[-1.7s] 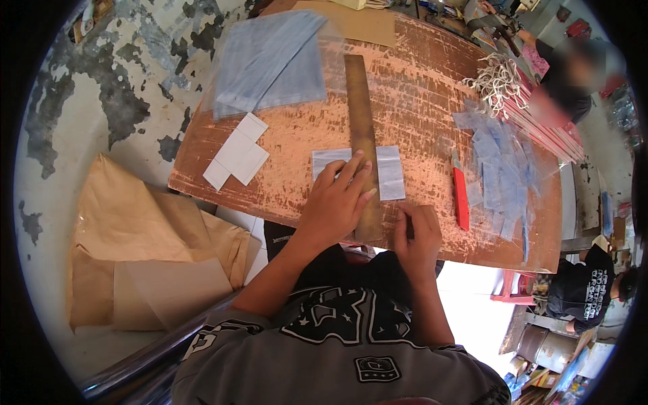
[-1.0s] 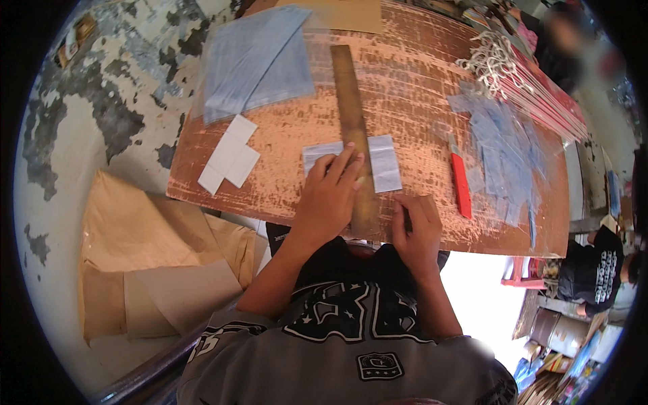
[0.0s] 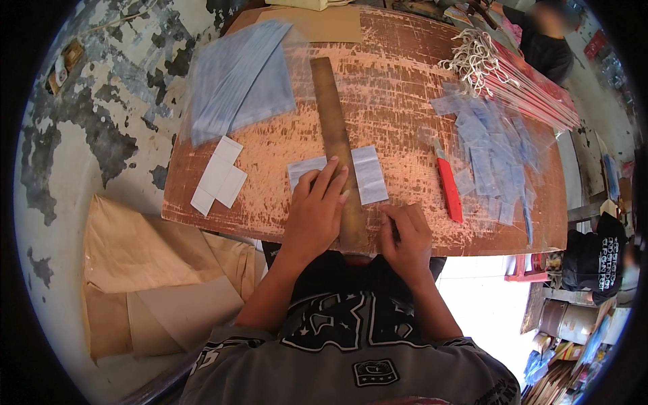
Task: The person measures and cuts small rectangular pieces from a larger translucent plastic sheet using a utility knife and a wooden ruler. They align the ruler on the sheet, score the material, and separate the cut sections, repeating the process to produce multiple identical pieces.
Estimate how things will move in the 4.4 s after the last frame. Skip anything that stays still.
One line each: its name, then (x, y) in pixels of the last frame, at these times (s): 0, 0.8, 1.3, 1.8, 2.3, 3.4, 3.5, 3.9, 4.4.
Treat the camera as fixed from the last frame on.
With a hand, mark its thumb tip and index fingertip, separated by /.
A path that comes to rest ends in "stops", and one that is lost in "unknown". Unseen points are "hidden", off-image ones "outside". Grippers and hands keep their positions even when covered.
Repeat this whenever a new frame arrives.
right hand: (387, 220)/(385, 208) (386, 221)/(385, 209) (385, 221)/(385, 209) (386, 219)/(385, 209) (382, 225)/(382, 213) (347, 250)/(359, 224) (347, 250)/(359, 224) (347, 248)/(359, 221) (342, 246)/(356, 221)

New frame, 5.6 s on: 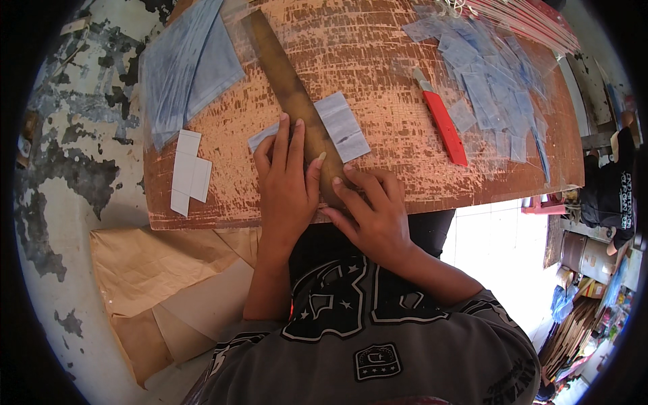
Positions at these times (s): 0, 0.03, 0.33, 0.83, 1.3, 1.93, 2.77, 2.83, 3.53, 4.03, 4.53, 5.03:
red utility knife: (442, 120) (442, 120) (442, 120) (442, 120) (442, 120) (442, 120) (442, 120) (442, 120) (442, 120) (445, 115) (386, 170) (356, 179)

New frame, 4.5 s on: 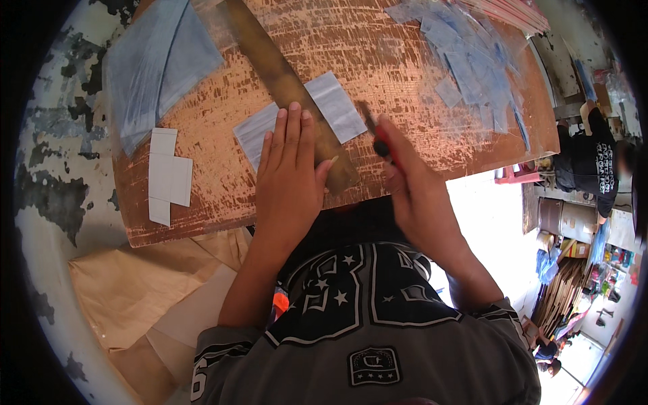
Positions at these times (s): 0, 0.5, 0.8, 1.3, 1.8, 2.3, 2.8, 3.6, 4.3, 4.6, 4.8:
red utility knife: (387, 148) (354, 160) (353, 161) (364, 182) (360, 157) (352, 159) (358, 175) (351, 160) (364, 187) (369, 176) (355, 159)
right hand: (388, 164)/(389, 119) (372, 183)/(355, 133) (372, 189)/(352, 134) (384, 214)/(362, 156) (379, 192)/(358, 129) (372, 189)/(349, 130) (379, 206)/(357, 148) (370, 188)/(351, 130) (383, 216)/(363, 157) (388, 210)/(366, 148) (374, 189)/(354, 130)

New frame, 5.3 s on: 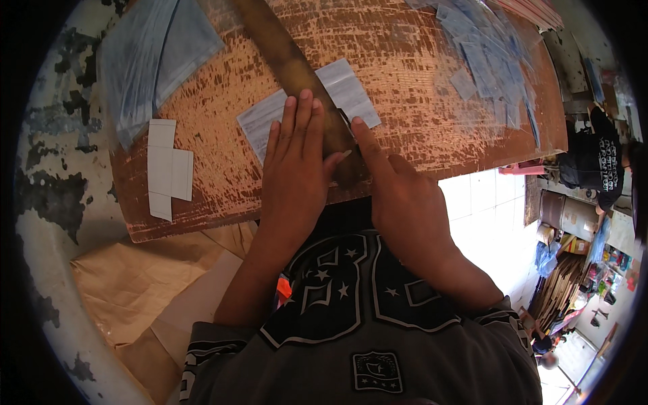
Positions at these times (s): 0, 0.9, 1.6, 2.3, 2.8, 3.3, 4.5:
long brown wooden ruler: (299, 79) (299, 79) (298, 77) (297, 76) (296, 77) (296, 78) (351, 28)
red utility knife: (362, 153) (379, 182) (364, 153) (376, 181) (423, 135) (360, 152) (447, 59)
right hand: (380, 183)/(361, 123) (399, 207)/(376, 152) (381, 181)/(363, 122) (391, 203)/(376, 148) (411, 165)/(414, 126) (355, 166)/(369, 154) (441, 64)/(454, 46)

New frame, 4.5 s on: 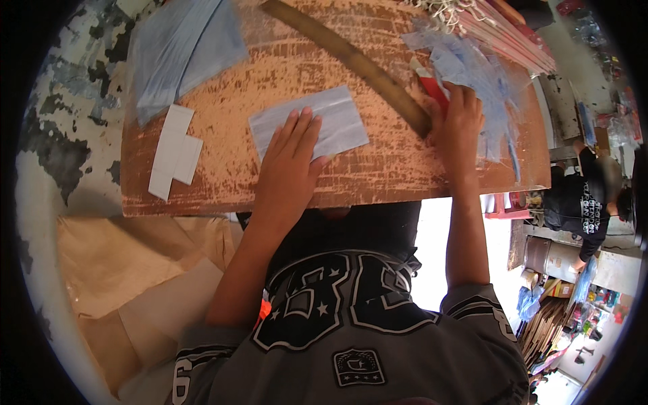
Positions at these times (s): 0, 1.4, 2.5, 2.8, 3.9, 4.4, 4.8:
left hand: (323, 157)/(317, 119) (320, 162)/(316, 123) (324, 161)/(330, 126) (323, 158)/(330, 125) (322, 96)/(311, 90) (330, 94)/(311, 91) (335, 92)/(313, 94)
right hand: (429, 98)/(442, 82) (349, 150)/(338, 123) (359, 142)/(348, 130) (358, 147)/(348, 125) (344, 151)/(341, 128) stops

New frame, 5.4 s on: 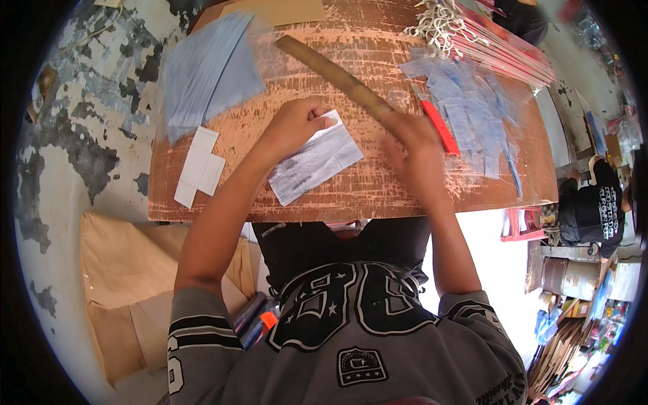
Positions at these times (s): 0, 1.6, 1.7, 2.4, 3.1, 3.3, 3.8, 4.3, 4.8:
red utility knife: (437, 123) (356, 180) (356, 180) (358, 181) (357, 180) (357, 180) (358, 182) (361, 190) (369, 201)
right hand: (384, 139)/(390, 117) (372, 200)/(348, 160) (372, 200)/(348, 160) (372, 202)/(348, 161) (372, 203)/(346, 160) (372, 202)/(347, 160) (372, 203)/(349, 163) (380, 210)/(351, 168) (387, 223)/(360, 179)

